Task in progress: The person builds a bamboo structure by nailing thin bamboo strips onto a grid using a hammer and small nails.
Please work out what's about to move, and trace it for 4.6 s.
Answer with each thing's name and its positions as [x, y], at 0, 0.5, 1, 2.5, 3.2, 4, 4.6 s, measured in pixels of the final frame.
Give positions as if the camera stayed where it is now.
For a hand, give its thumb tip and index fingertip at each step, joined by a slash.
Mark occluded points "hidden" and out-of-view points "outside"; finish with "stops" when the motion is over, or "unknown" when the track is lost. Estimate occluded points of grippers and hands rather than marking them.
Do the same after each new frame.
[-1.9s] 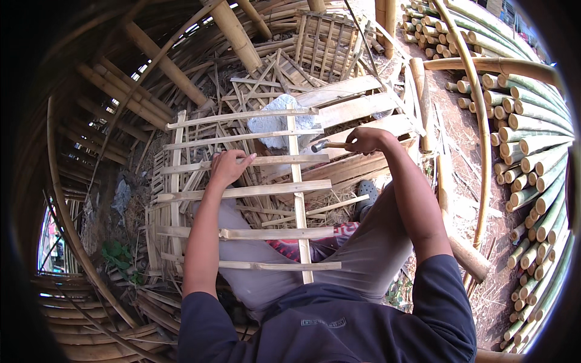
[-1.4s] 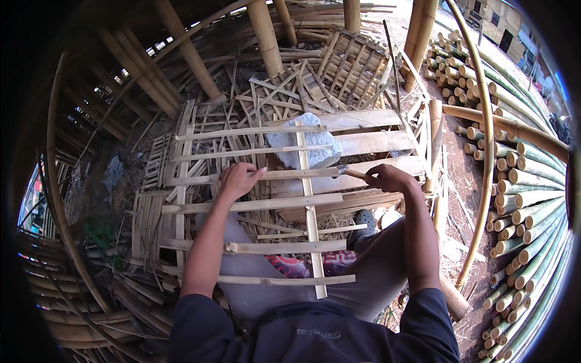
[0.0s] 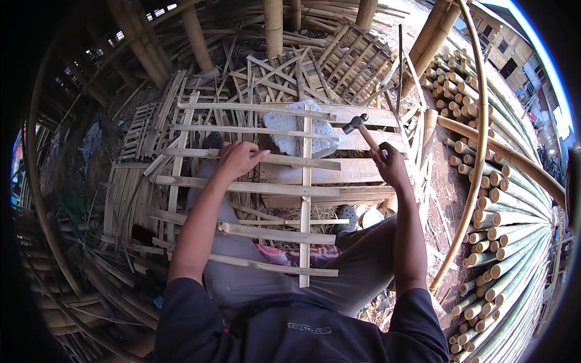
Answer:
hammer with wooden handle: [371, 142] [354, 126] [341, 135] [327, 139] [334, 129] [346, 135] [359, 157]
left hand: [268, 153]/[256, 154] [268, 155]/[255, 159] [265, 156]/[251, 158] [266, 153]/[254, 155] [265, 156]/[254, 156] [264, 155]/[253, 158] [279, 116]/[275, 99]
right hand: [373, 151]/[378, 153] [356, 135]/[361, 140] [345, 143]/[350, 141] [331, 146]/[333, 140] [333, 142]/[336, 137] [347, 141]/[353, 142] [364, 165]/[361, 161]

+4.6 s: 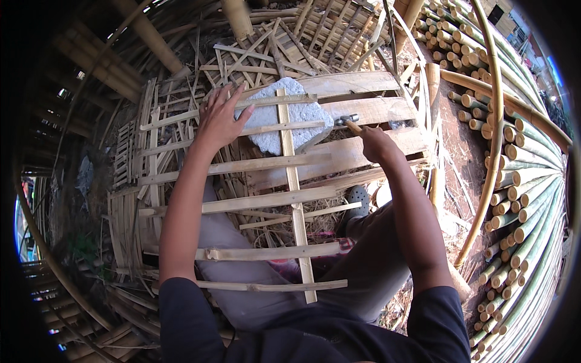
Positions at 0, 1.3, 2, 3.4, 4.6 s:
hammer with wooden handle: [360, 132] [350, 157] stops
left hand: [250, 109]/[242, 89] [269, 111]/[262, 91] stops
right hand: [367, 142]/[363, 137] [347, 151]/[344, 150] [396, 103]/[410, 96] [386, 122]/[396, 123] [388, 106]/[401, 120]

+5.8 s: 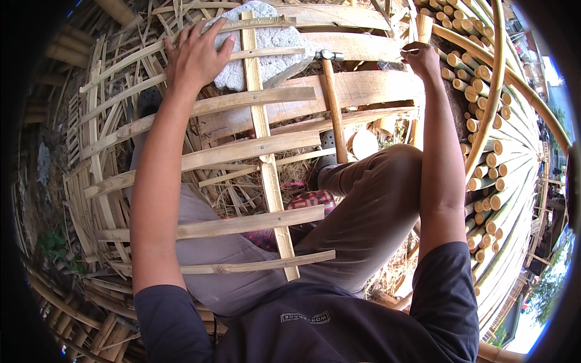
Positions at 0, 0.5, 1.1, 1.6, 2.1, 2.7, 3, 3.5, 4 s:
bamboo strip grid: [204, 154] [205, 154] [204, 155] [185, 157] stops
small nail: [404, 52] [405, 52] [404, 40] [347, 21] [295, 23] [247, 11] [250, 16] stops
left hand: [228, 39]/[220, 17] [227, 39]/[219, 17] [228, 39]/[219, 18] [235, 36]/[224, 9] [298, 36]/[297, 27] [246, 9]/[241, 7] [250, 14]/[243, 12] stops
right hand: [401, 53]/[404, 50] [406, 51]/[405, 49] [403, 39]/[404, 39] [350, 14]/[349, 11] [304, 26]/[304, 25] [315, 14]/[326, 1] [317, 19]/[328, 11] [317, 33]/[313, 18] [317, 46]/[294, 22]

